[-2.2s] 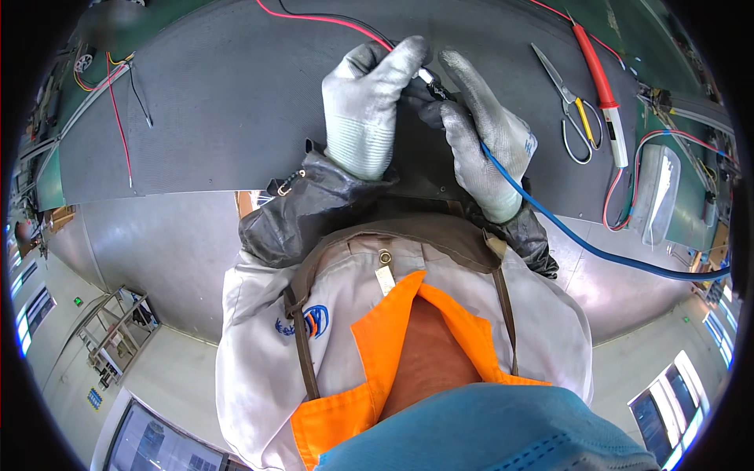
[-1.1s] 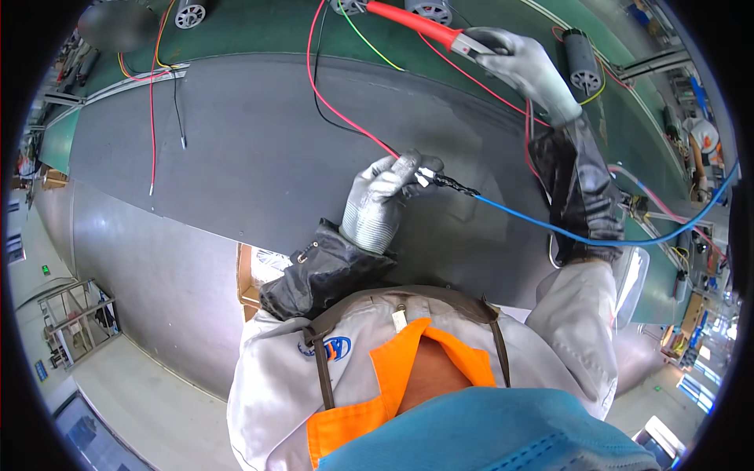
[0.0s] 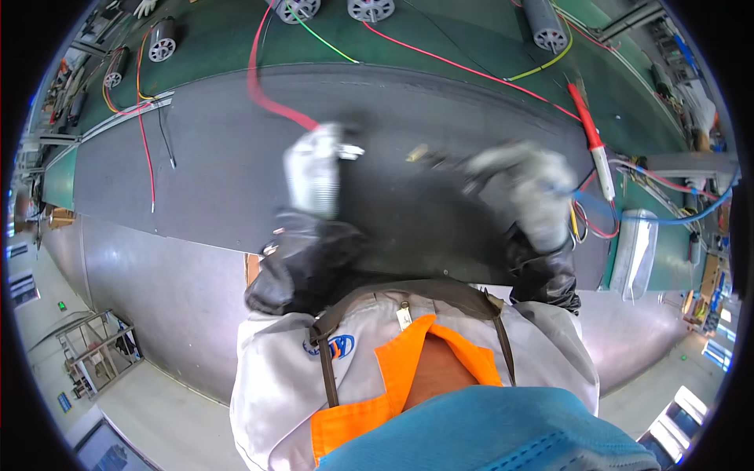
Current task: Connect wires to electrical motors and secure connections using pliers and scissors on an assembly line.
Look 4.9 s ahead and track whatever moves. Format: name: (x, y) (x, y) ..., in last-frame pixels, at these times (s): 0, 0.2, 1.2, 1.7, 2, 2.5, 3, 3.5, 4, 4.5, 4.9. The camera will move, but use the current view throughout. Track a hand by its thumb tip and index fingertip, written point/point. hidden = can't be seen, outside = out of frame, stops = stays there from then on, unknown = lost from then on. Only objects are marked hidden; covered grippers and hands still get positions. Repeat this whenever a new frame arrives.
blue test cable with clips: (589, 200) (611, 149) stops
red and black motor wires: (265, 100) (187, 93) (220, 98) stops
gray motor with wires: (370, 7) (370, 7) (403, 0) (407, 209) (416, 211) (423, 202) (442, 222) (446, 233) (453, 233) (433, 231) (435, 235)
white zip tie: hidden hidden hidden hidden hidden hidden hidden hidden (552, 216) (423, 206) (449, 193)
left hand: (332, 130)/(341, 133) (207, 155)/(179, 154) (353, 15)/(356, 16) (358, 205)/(365, 200) (318, 183)/(345, 182) (391, 142)/(373, 137) (409, 160)/(408, 138) (420, 182)/(418, 161) (433, 182)/(406, 197) (417, 179)/(411, 200) (431, 176)/(421, 174)
right hand: (512, 161)/(493, 142) (447, 76)/(446, 59) (410, 34)/(420, 11) (456, 230)/(433, 186) (418, 200)/(409, 178) (299, 305)/(291, 286) (636, 218)/(635, 215) (647, 226)/(651, 223) (583, 194)/(572, 178) (449, 242)/(439, 228) (475, 174)/(463, 162)

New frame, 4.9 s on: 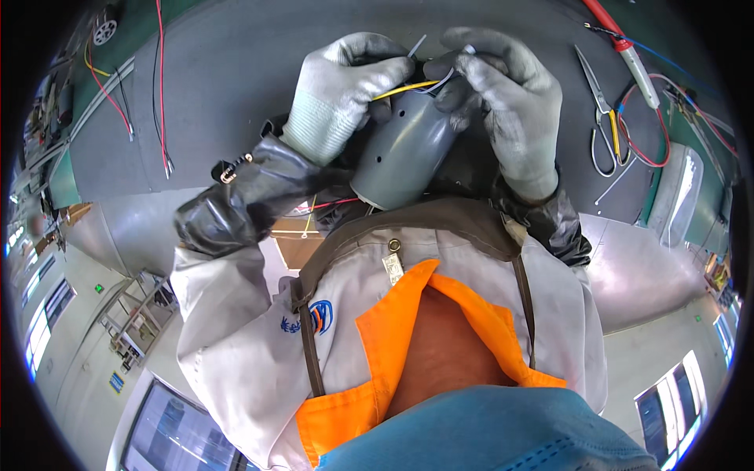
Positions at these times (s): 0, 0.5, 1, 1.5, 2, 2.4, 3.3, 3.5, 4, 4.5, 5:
blue test cable with clips: (654, 51) (654, 51) (654, 51) (654, 51) (654, 51) (654, 51) (654, 51) (654, 51) (654, 51) (655, 51) (584, 185)
gray motor with wires: (406, 144) (424, 147) (440, 142) (425, 156) (433, 158) (437, 150) (421, 154) stops
yellow-handled scissors: (604, 111) (604, 111) (604, 111) (604, 111) (604, 111) (573, 120) (550, 121) (570, 91) stops
white zip tie: (438, 82) (468, 78) (484, 66) (481, 78) (523, 79) (504, 37) (391, 67) hidden hidden hidden hidden
left hand: (410, 63)/(401, 62) (450, 65)/(451, 56) (439, 91)/(435, 62) (442, 98)/(444, 85) (440, 128)/(453, 94) (502, 58)/(493, 63) (385, 3)/(429, 2) (353, 189)/(371, 93) outside (305, 152)/(323, 138) (407, 35)/(435, 45)
right hand: (469, 54)/(452, 40) (470, 63)/(444, 43) (533, 47)/(525, 40) (506, 70)/(481, 68) (541, 69)/(544, 51) (548, 166)/(573, 131) (534, 140)/(549, 105) (521, 141)/(531, 119) outside (598, 51)/(582, 41) (494, 107)/(497, 51)

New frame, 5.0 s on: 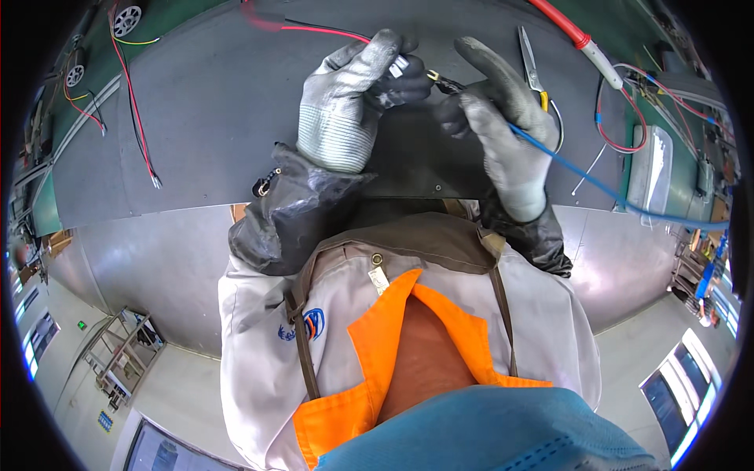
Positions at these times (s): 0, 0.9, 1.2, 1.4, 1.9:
red and white test probe: (574, 33) (574, 33) (551, 20) outside outside
blue test cable with clips: (560, 160) (527, 89) (516, 100) (547, 113) (553, 106)
left hand: (381, 38)/(407, 49) (388, 50)/(401, 43) (365, 36)/(385, 32) (399, 48)/(418, 45) (381, 38)/(405, 30)
right hand: (466, 100)/(464, 48) (499, 77)/(502, 22) (584, 59)/(581, 28) (532, 1)/outside outside

